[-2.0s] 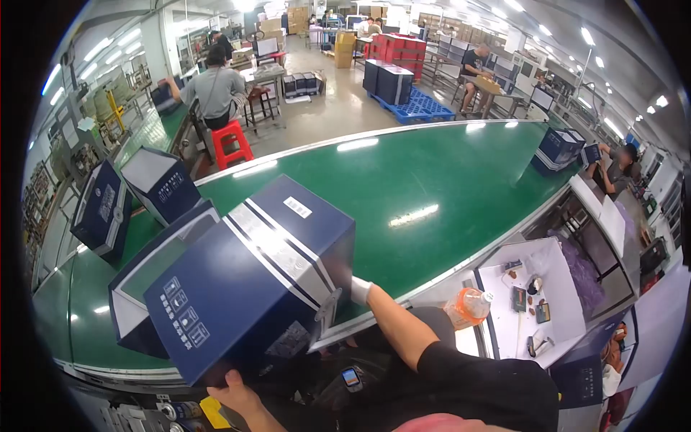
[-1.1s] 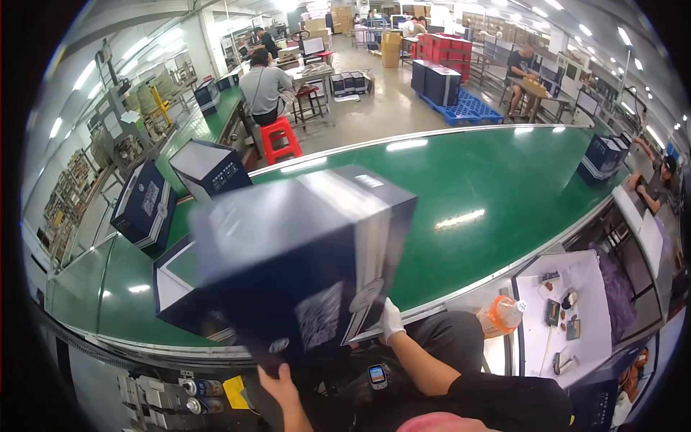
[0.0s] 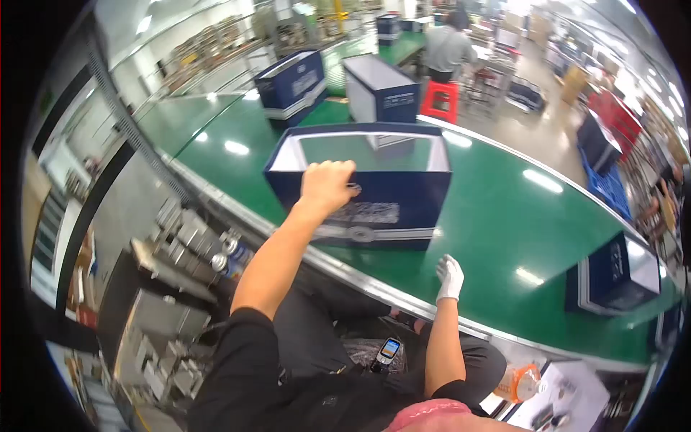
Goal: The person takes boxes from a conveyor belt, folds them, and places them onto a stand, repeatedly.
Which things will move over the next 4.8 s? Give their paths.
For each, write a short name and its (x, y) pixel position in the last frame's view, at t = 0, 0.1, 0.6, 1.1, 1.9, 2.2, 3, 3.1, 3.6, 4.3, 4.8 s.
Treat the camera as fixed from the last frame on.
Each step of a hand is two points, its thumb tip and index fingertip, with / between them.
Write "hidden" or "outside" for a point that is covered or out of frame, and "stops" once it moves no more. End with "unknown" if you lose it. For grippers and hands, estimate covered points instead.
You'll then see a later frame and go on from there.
navy box with white stripes: (362, 186) (355, 184) (134, 155) (75, 301) (121, 303) stops
left hand: (351, 191)/(345, 175) (344, 194)/(336, 182) (114, 259)/(98, 254) (79, 339)/(71, 338) (257, 295)/(256, 284) (274, 286)/(273, 283) (304, 277)/(299, 274) (304, 276)/(299, 273) (303, 277)/(299, 274) (301, 277)/(299, 276) (292, 293)/(289, 283)
right hand: (451, 263)/(449, 255) (444, 267)/(442, 260) (444, 267)/(442, 260) (449, 266)/(446, 260) (445, 274)/(444, 268) (446, 275)/(446, 270) (452, 249)/(453, 245) (454, 250)/(455, 245) (459, 252)/(459, 248) (450, 242)/(450, 238) (457, 247)/(456, 241)

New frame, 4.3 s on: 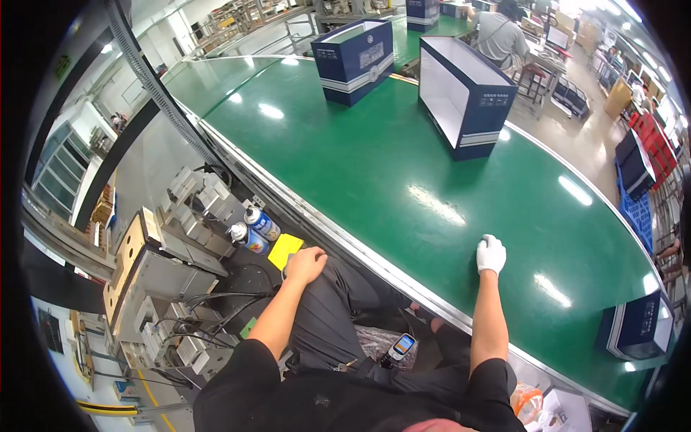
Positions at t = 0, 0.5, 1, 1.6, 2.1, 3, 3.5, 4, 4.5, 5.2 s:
navy box with white stripes: (128, 269) (128, 269) (124, 270) (126, 273) (90, 258) (444, 181) (457, 186) (444, 184) (526, 251) (627, 322)
left hand: (323, 258)/(320, 256) (311, 275)/(309, 264) (152, 241)/(144, 236) (143, 236)/(138, 241) (53, 160)/(52, 167) (338, 112)/(357, 116) (342, 144)/(356, 151) (359, 207)/(364, 192) (539, 282)/(530, 274) (479, 226)/(486, 209)
right hand: (484, 244)/(485, 239) (489, 250)/(489, 243) (493, 252)/(492, 244) (496, 261)/(497, 253) (499, 263)/(500, 257) (492, 248)/(489, 239) (582, 190)/(564, 157) (481, 273)/(473, 269) (385, 260)/(387, 251) (488, 270)/(503, 264)

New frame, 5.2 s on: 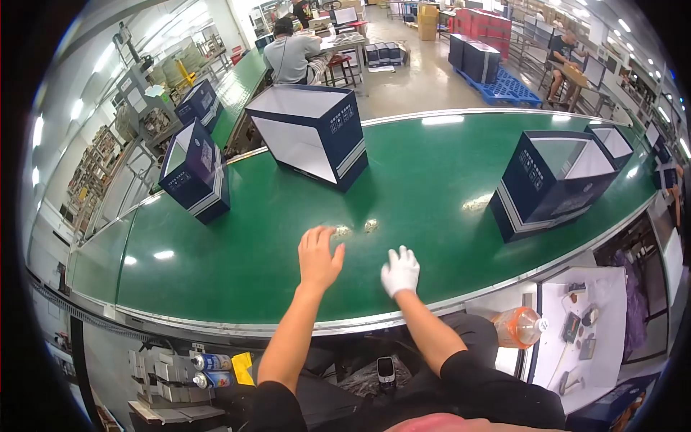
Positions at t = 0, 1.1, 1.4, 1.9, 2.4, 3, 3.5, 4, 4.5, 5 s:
navy box with white stripes: (309, 134) (300, 175) (300, 230) (280, 246) (293, 242) (305, 232) (308, 231) (307, 229) (302, 234) (117, 322)
left hand: (339, 247)/(332, 231) (313, 215)/(310, 206) (224, 269)/(228, 263) (294, 281)/(282, 261) (288, 271)/(280, 259) (337, 245)/(338, 242) (378, 244)/(380, 245) (411, 248)/(403, 243) (301, 243)/(295, 234) (132, 381)/(123, 384)
right hand: (390, 263)/(398, 247) (398, 267)/(402, 253) (396, 261)/(400, 245) (311, 256)/(301, 244) (372, 210)/(371, 198) (399, 293)/(387, 283) (418, 238)/(405, 221) (414, 208)/(416, 208) (429, 189)/(421, 188) (386, 202)/(378, 197)

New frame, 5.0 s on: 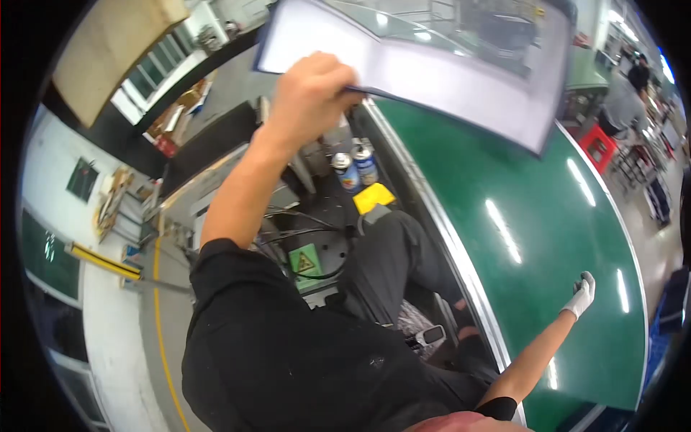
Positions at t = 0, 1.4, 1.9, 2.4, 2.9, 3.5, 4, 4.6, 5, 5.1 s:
navy box with white stripes: (416, 65) (213, 150) stops
left hand: (354, 100)/(346, 89) (364, 221)/(369, 213) (379, 218)/(379, 217) (409, 217)/(406, 218) (404, 214)/(403, 214) (402, 212)/(401, 213) (401, 222)/(400, 215) (339, 196)/(337, 190) (247, 137)/(237, 135) (252, 139)/(241, 139)
right hand: (583, 284)/(584, 274) (537, 302)/(537, 297) (538, 303)/(538, 299) (535, 306)/(539, 302) (534, 307)/(539, 303) (537, 271)/(551, 259) unknown

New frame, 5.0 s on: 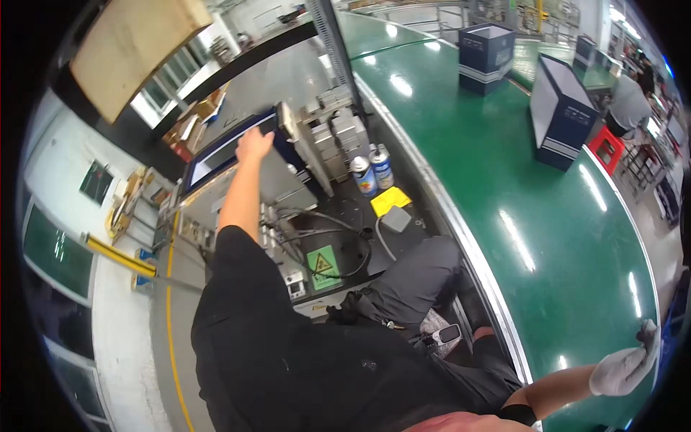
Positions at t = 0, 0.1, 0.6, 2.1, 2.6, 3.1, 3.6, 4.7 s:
navy box with white stripes: (232, 149) (237, 147) (233, 152) (586, 193) (578, 176) (594, 184) (567, 193) (616, 406)
left hand: (271, 136)/(260, 135) (275, 138)/(264, 139) (269, 131)/(259, 133) (509, 95)/(513, 104) (511, 100)/(516, 112) (515, 100)/(520, 113) (492, 162)/(498, 170) (483, 256)/(489, 251)
right hand: (641, 356)/(656, 331) (643, 342)/(656, 317) (645, 302)/(656, 287) (630, 264)/(633, 250) (611, 224)/(605, 210) (641, 234)/(642, 213) (559, 289)/(555, 279) (583, 319)/(589, 323)

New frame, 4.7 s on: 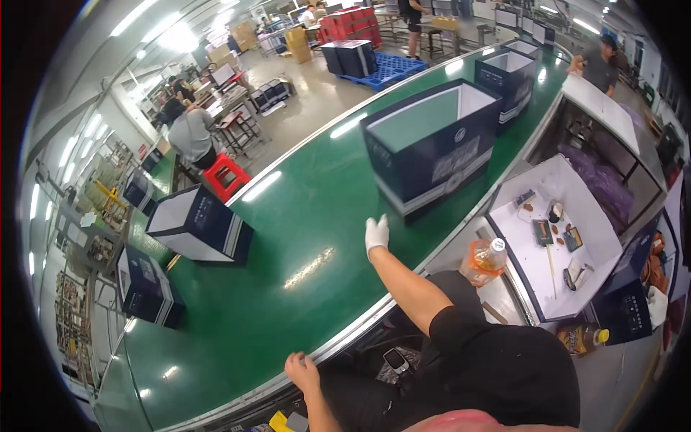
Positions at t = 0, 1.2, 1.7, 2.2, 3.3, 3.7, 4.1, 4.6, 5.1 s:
navy box with white stripes: (200, 226) (191, 220) (229, 289) (225, 331) hidden hidden hidden hidden hidden
left hand: (310, 355)/(304, 349) (209, 230)/(208, 224) (168, 311)/(166, 304) (229, 377)/(227, 374) unknown
right hand: (351, 234)/(356, 221) (355, 270)/(355, 252) (358, 269)/(358, 252) (359, 262)/(359, 249) (362, 240)/(362, 229) (364, 238)/(363, 226) (362, 243)/(363, 231) (352, 265)/(352, 250) (344, 262)/(340, 249)

